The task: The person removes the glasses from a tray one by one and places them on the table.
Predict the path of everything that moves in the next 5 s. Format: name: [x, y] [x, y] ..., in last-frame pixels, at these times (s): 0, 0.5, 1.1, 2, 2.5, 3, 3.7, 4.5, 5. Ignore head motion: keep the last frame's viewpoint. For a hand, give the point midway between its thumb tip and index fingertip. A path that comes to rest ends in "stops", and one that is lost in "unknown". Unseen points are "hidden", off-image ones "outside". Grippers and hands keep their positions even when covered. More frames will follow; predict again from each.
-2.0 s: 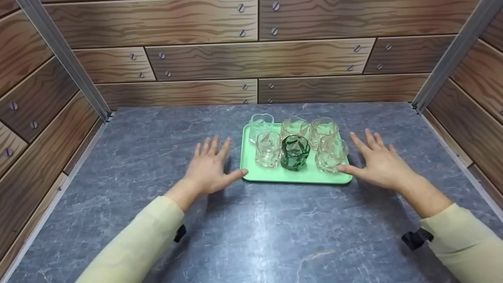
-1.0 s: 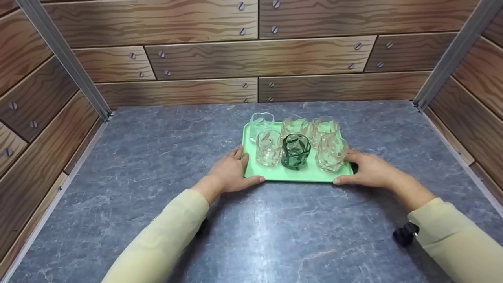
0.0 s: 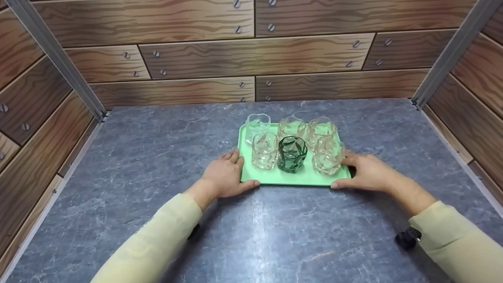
green plastic tray: [293, 157] [288, 169] [283, 182] stops
pale pink glass: [265, 151] [258, 163] [252, 177] [250, 181] stops
clear glass: [258, 127] [251, 138] [244, 151] [242, 156] stops
dark green glass: [292, 153] [287, 165] [281, 180] stops
pale pink glass: [292, 130] [286, 140] [280, 153] stops
pale pink glass: [329, 156] [324, 167] [322, 182] stops
left hand: [258, 172] [251, 185] [244, 201] [241, 202] [250, 179] [256, 178] stops
right hand: [339, 175] [336, 186] [334, 200] stops

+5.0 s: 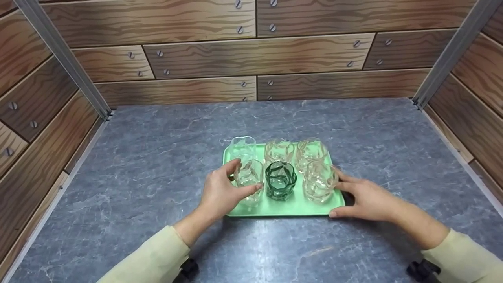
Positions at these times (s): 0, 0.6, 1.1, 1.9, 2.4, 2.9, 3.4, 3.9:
pale pink glass: [249, 181] [231, 163] [198, 134] [200, 124] [204, 127] [212, 129] stops
left hand: [258, 175] [240, 159] [205, 129] [205, 119] [210, 123] [218, 126] [218, 127] [227, 133]

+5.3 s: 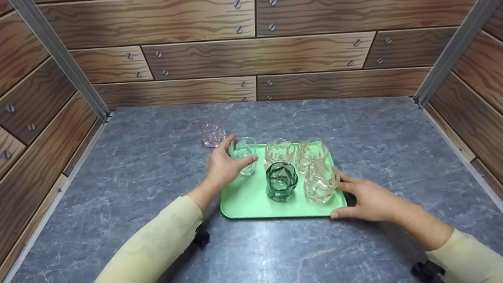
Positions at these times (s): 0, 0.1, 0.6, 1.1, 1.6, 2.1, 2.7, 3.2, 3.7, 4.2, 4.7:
clear glass: [244, 156] [243, 155] [238, 152] [203, 138] [178, 129] [178, 132] [184, 134] stops
left hand: [253, 149] [252, 149] [248, 146] [213, 132] [186, 123] [186, 126] [192, 129] [191, 130] [185, 129] [219, 133] [274, 170]

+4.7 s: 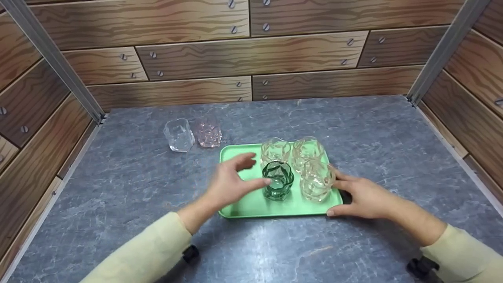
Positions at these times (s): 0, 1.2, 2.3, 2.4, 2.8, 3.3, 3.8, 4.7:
dark green glass: [277, 180] [277, 179] [211, 150] [207, 149] [200, 151] stops
left hand: [270, 169] [285, 177] [220, 147] [216, 146] [206, 147] [210, 149] stops

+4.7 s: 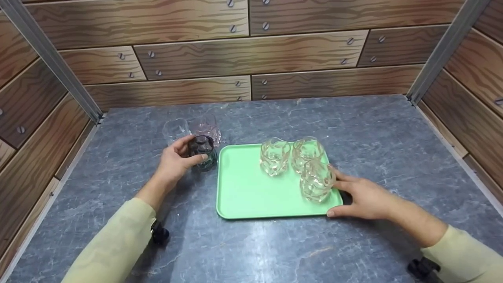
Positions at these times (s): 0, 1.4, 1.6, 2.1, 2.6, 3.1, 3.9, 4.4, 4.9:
pale pink glass: [274, 156] [274, 156] [274, 156] [274, 157] [275, 157] [274, 159] [229, 140] [184, 133] [165, 142]
left hand: [210, 150] [277, 137] [284, 142] [286, 152] [285, 153] [285, 153] [240, 135] [195, 127] [175, 135]

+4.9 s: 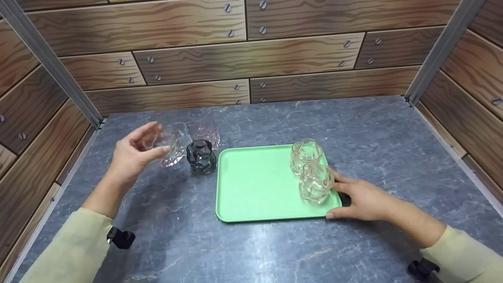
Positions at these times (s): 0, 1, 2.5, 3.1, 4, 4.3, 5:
pale pink glass: [164, 146] [169, 161] stops
left hand: [175, 139] [178, 154] [175, 157] [196, 142] [304, 171] [314, 176] [323, 177]

